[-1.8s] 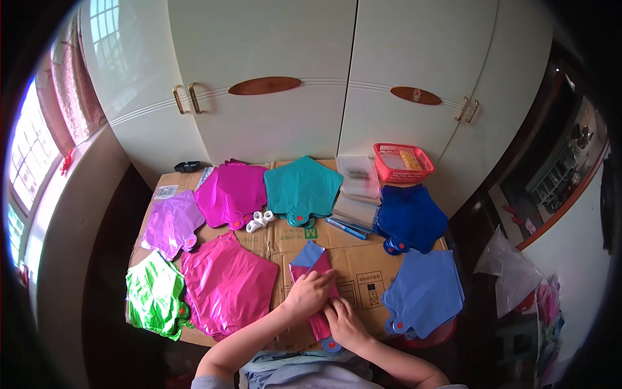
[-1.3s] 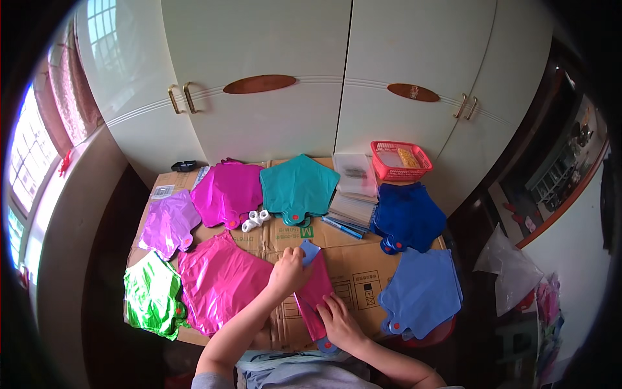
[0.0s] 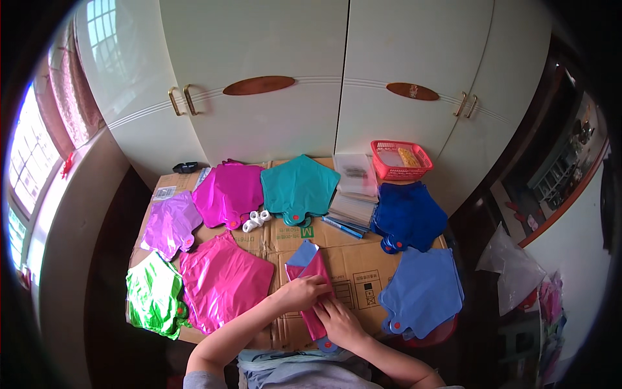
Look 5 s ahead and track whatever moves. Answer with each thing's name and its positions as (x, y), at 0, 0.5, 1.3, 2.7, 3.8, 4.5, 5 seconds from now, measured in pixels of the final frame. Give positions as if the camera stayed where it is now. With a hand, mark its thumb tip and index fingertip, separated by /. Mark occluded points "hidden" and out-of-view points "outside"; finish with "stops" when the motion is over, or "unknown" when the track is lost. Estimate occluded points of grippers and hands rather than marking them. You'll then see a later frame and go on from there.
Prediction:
left hand: (319, 296)/(330, 288) (318, 292)/(328, 277) (314, 271)/(319, 252) (302, 297)/(290, 285) (300, 300)/(291, 293) stops

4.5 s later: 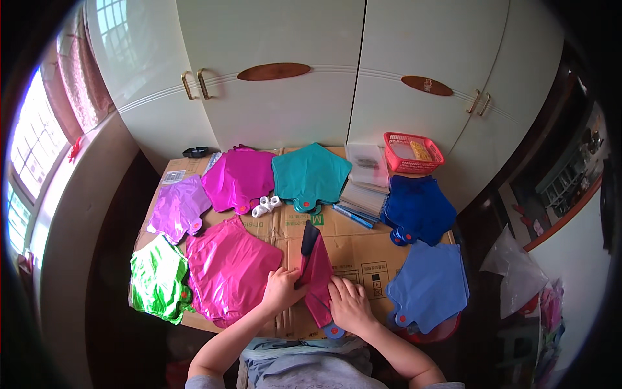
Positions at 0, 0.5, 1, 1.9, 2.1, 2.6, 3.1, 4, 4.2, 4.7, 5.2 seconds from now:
folded pink and blue foil balloons: (317, 281) (317, 280) (321, 295) (319, 293) (324, 301) (334, 304) (334, 307) (333, 311) (330, 311) (329, 311) (328, 326)
left hand: (306, 287)/(297, 282) (305, 288)/(297, 283) (303, 293)/(308, 286) (303, 292)/(303, 284) (301, 298)/(308, 287) (302, 309)/(310, 289) (309, 317)/(312, 294) (317, 327)/(316, 297) (319, 330)/(315, 297) (319, 349)/(322, 320) (321, 349)/(327, 344)
right hand: (333, 301)/(332, 284) (333, 300)/(332, 284) (332, 301)/(332, 283) (330, 304)/(322, 293) (332, 306)/(324, 297) (322, 312)/(327, 291) (351, 298)/(346, 289) (316, 301)/(312, 276) (314, 306)/(311, 277) (314, 311)/(311, 277) (316, 324)/(313, 294)

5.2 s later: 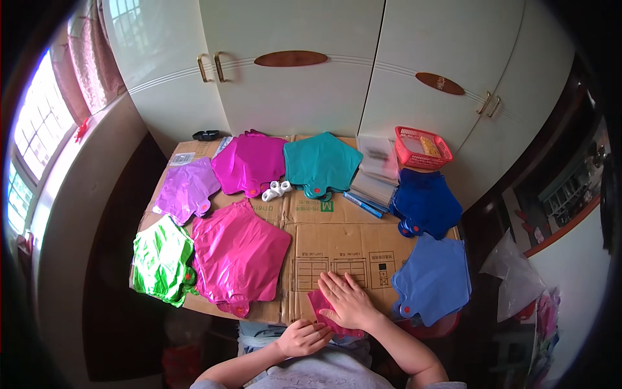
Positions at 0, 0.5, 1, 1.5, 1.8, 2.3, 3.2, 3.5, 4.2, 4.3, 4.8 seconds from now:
folded pink and blue foil balloons: (333, 314) (335, 316) (334, 316) (335, 317) (333, 314) (331, 320) (323, 290) (323, 289) (326, 285) stops
left hand: (324, 337)/(332, 332) (298, 314)/(308, 304) (301, 311)/(306, 296) (316, 323)/(310, 292) (311, 318)/(304, 291) (314, 336)/(318, 332) (300, 288)/(300, 287) (300, 287)/(299, 286) (306, 284)/(306, 282) (309, 279)/(308, 278) (308, 276)/(306, 270)
right hand: (321, 311)/(320, 280) (321, 313)/(319, 284) (320, 315)/(313, 290) (320, 317)/(322, 283) (318, 321)/(321, 283) (318, 335)/(320, 288) (342, 277)/(342, 274) (337, 287)/(341, 280) (340, 274)/(339, 274) (339, 270)/(339, 272) (335, 263)/(336, 260)

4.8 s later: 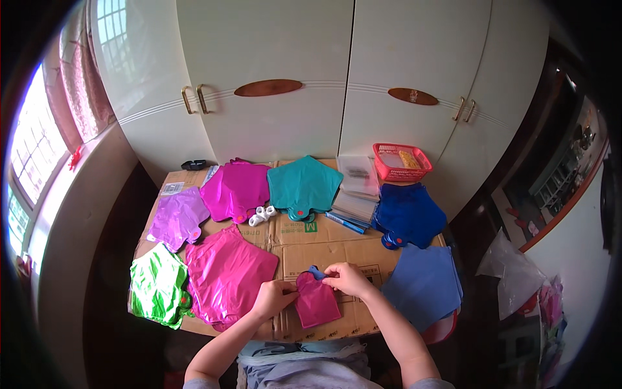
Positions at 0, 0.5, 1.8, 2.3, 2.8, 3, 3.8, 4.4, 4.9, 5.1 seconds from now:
folded pink and blue foil balloons: (317, 300) (320, 304) (318, 307) (318, 308) (317, 310) (316, 310) (323, 326) (363, 279) (359, 259) (366, 263)
clear packaging bag with blue strip: hidden hidden hidden hidden hidden hidden (353, 209) (352, 209) (335, 232) (344, 241)
left hand: (298, 294)/(295, 289) (296, 300)/(298, 293) (300, 310)/(303, 300) (301, 315)/(304, 302) (295, 324)/(302, 309) (293, 326)/(299, 312) (340, 236)/(344, 231) (339, 235)/(340, 232) (319, 257)/(320, 253) (333, 244)/(335, 239)
right hand: (323, 280)/(324, 277) (328, 281)/(324, 281) (323, 292)/(320, 286) (325, 298)/(320, 289) (327, 310)/(316, 293) (328, 311)/(314, 295) (326, 344)/(325, 314) (364, 276)/(362, 273) (358, 256)/(356, 253) (367, 260)/(366, 256)

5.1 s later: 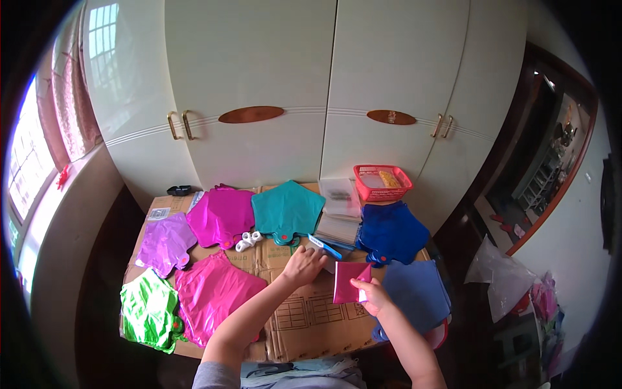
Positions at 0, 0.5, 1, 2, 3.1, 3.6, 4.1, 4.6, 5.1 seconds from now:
folded pink and blue foil balloons: (352, 282) (342, 279) (316, 283) (318, 285) stops
clear packaging bag with blue strip: (328, 263) (305, 296) (298, 305) stops
left hand: (319, 266)/(320, 261) (279, 317)/(285, 310) (289, 302)/(292, 294) (293, 296)/(291, 298) (295, 298)/(295, 283) (296, 298)/(295, 288) (292, 293)/(293, 285) (295, 290)/(294, 285) (294, 297)/(296, 293)
right hand: (353, 279)/(351, 276) (341, 278)/(339, 275) (317, 283)/(316, 275) (313, 287)/(316, 279) (318, 287)/(323, 275) (316, 289)/(320, 277) (318, 290)/(324, 276) (321, 289)/(326, 277) (317, 288)/(320, 277)

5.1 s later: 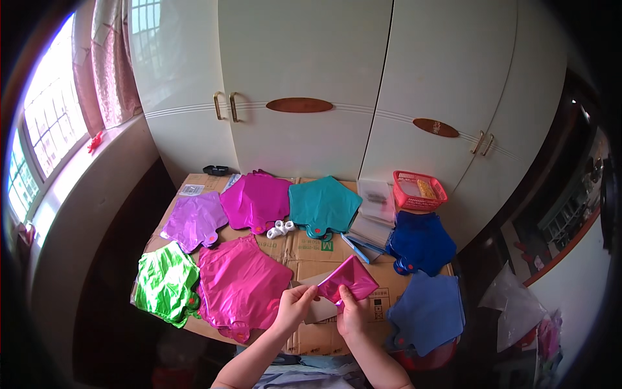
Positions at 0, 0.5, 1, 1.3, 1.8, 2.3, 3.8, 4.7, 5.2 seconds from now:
folded pink and blue foil balloons: (347, 283) (328, 296) (325, 303) (333, 294) (332, 304) (331, 303) (334, 304) (323, 294) (326, 298)
clear packaging bag with blue strip: (323, 299) (323, 299) (323, 299) (323, 299) (323, 299) (323, 299) (323, 299) (331, 292) (334, 293)
left hand: (318, 290)/(321, 288) (313, 287)/(318, 280) (314, 293)/(326, 291) (304, 282)/(306, 270) (314, 319)/(318, 307) (317, 324)/(319, 304) (317, 317)/(320, 295) (307, 327)/(306, 302) (312, 333)/(313, 303)
right hand: (343, 285)/(347, 275) (323, 301)/(321, 290) (319, 309)/(315, 295) (341, 292)/(340, 283) (329, 317)/(333, 297) (339, 300)/(343, 278) (329, 320)/(330, 299) (327, 292)/(328, 283) (333, 301)/(337, 274)

